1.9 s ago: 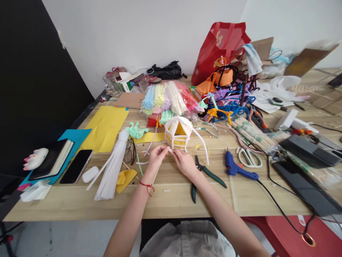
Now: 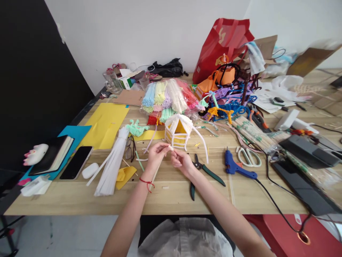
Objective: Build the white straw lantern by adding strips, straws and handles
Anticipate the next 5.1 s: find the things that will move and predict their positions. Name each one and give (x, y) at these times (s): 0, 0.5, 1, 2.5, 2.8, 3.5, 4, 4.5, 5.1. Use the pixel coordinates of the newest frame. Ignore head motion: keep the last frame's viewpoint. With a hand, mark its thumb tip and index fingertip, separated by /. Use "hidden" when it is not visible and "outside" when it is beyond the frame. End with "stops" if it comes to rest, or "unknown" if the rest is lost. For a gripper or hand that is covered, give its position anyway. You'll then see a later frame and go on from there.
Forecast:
long cream pipe cleaner: (159, 164) (174, 151) (202, 160) (207, 163) (197, 160) stops
small folded cream pipe-cleaner piece: hidden hidden hidden hidden (171, 149) (162, 143) (166, 146) (167, 147) (170, 148)
green-handled cutters: (200, 170) (200, 170) (200, 170) (180, 158) (180, 157) (179, 170) (181, 175) stops
blue hot glue gun: (236, 166) (236, 166) (236, 166) (236, 166) (236, 166) (236, 166) (232, 164) (236, 156) (199, 157)
left hand: (171, 148)/(169, 147) (170, 148)/(169, 150) (173, 153)/(173, 150) (176, 156)/(172, 154) (175, 155)/(171, 154) (163, 144)/(161, 141) (167, 146)/(164, 143) (170, 149)/(166, 141) (169, 154)/(163, 146)
right hand: (173, 149)/(176, 157) (172, 151)/(179, 157) (174, 150)/(174, 157) (179, 164)/(180, 152) (179, 163)/(181, 153) (177, 177)/(177, 159) (234, 175)/(226, 157) (230, 159)/(234, 145) (201, 153)/(192, 149)

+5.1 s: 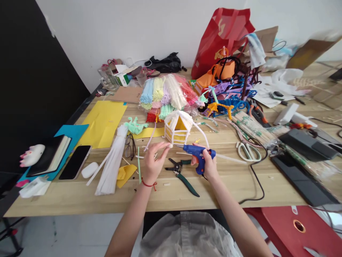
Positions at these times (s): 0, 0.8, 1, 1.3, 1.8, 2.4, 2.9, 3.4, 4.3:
blue hot glue gun: (199, 153) (200, 153) (199, 153) (199, 153) (199, 153) (200, 151) (205, 148) (210, 164) (212, 169)
left hand: (169, 151)/(163, 143) (171, 153)/(173, 148) (171, 154)/(167, 144) (171, 154)/(167, 144) (171, 153)/(167, 144) (173, 152)/(165, 143) (173, 147)/(164, 141) (169, 147)/(169, 147) (173, 151)/(173, 149)
right hand: (202, 149)/(192, 145) (210, 153)/(197, 149) (209, 153)/(196, 150) (207, 153)/(195, 151) (206, 155)/(196, 149) (205, 151)/(196, 147) (212, 151)/(204, 143) (216, 165)/(209, 159) (218, 168)/(212, 164)

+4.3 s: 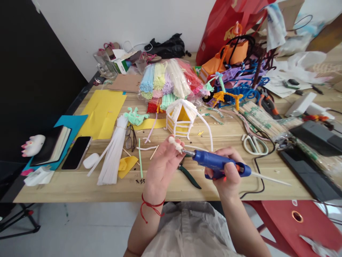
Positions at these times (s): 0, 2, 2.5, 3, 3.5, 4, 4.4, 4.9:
white and yellow pipe-cleaner lantern: (181, 118) (181, 118) (181, 118) (181, 118) (181, 118) (176, 118) (173, 122) (173, 138)
small folded cream pipe-cleaner piece: (175, 143) (174, 146) (174, 148) (175, 144) (171, 139) (157, 131) (150, 135) (156, 154)
blue hot glue gun: (219, 164) hidden (230, 181) (228, 176) (234, 159) (249, 177) stops
left hand: (175, 143)/(175, 142) (175, 147)/(169, 145) (174, 150)/(169, 146) (176, 145)/(168, 143) (173, 140)/(157, 136) (161, 136)/(140, 129) (152, 141)/(128, 134) (157, 161)/(107, 153)

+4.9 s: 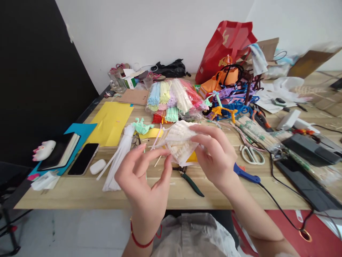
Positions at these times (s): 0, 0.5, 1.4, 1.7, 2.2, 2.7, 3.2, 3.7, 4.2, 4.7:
white and yellow pipe-cleaner lantern: (181, 143) (183, 150) (185, 153) (182, 158) (181, 163) (179, 164) (182, 163) (183, 169) (184, 174) (185, 176)
small folded cream pipe-cleaner piece: (172, 151) (179, 156) (184, 157) hidden hidden hidden hidden hidden hidden hidden
left hand: (169, 159)/(144, 146) (177, 165)/(154, 147) (182, 162)/(158, 145) (180, 166)/(159, 147) (186, 170)/(184, 156) (171, 162)/(172, 153) (174, 158)/(181, 155) (176, 159)/(185, 157) (177, 166)/(186, 164) (176, 167)/(187, 167)
right hand: (200, 141)/(191, 142) (203, 147)/(193, 149) (202, 151)/(193, 154) (203, 146)/(200, 147) (200, 146)/(202, 146) (201, 148)/(205, 145) (200, 152)/(205, 155) (205, 152)/(197, 156) (190, 159)/(188, 162) (193, 161)/(190, 165)

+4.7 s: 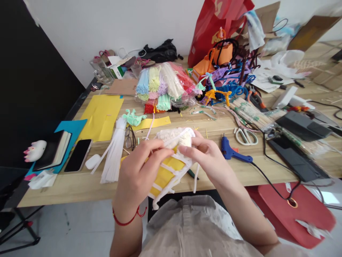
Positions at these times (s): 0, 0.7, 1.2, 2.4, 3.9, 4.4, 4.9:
white and yellow pipe-cleaner lantern: (171, 163) (171, 155) (173, 147) (179, 142) (181, 117) stops
left hand: (162, 155)/(173, 153) (162, 159)/(171, 156) (174, 164)/(181, 157) (163, 151)/(164, 139) (168, 140)/(169, 141) (169, 139)/(168, 139) (146, 171)/(182, 130)
right hand: (179, 147)/(176, 151) (179, 144)/(176, 146) (178, 145)/(176, 146) (181, 143)/(181, 139) (178, 142)/(172, 135) (175, 132)/(176, 130) (180, 141)/(177, 127)

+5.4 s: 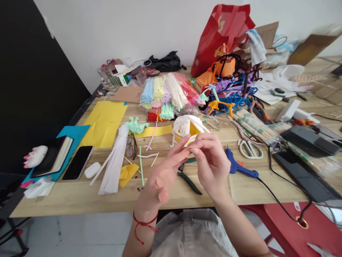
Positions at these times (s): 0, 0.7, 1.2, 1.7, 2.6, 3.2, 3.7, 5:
white and yellow pipe-cleaner lantern: (188, 129) (188, 129) (188, 129) (188, 129) (188, 129) (183, 130) (182, 134) (185, 136)
left hand: (166, 203)/(194, 152) (146, 190)/(185, 154) (142, 188)/(190, 157) (146, 194)/(193, 167) (170, 156)/(177, 156) (164, 145)/(165, 146) (179, 151)/(182, 151) (164, 155)/(161, 157)
right hand: (194, 149)/(191, 150) (188, 155)/(185, 154) (190, 155)/(191, 156) (202, 150)/(198, 158) (185, 154)/(173, 154) (180, 133)/(187, 129) (181, 141)/(189, 134) (187, 173)/(184, 173)

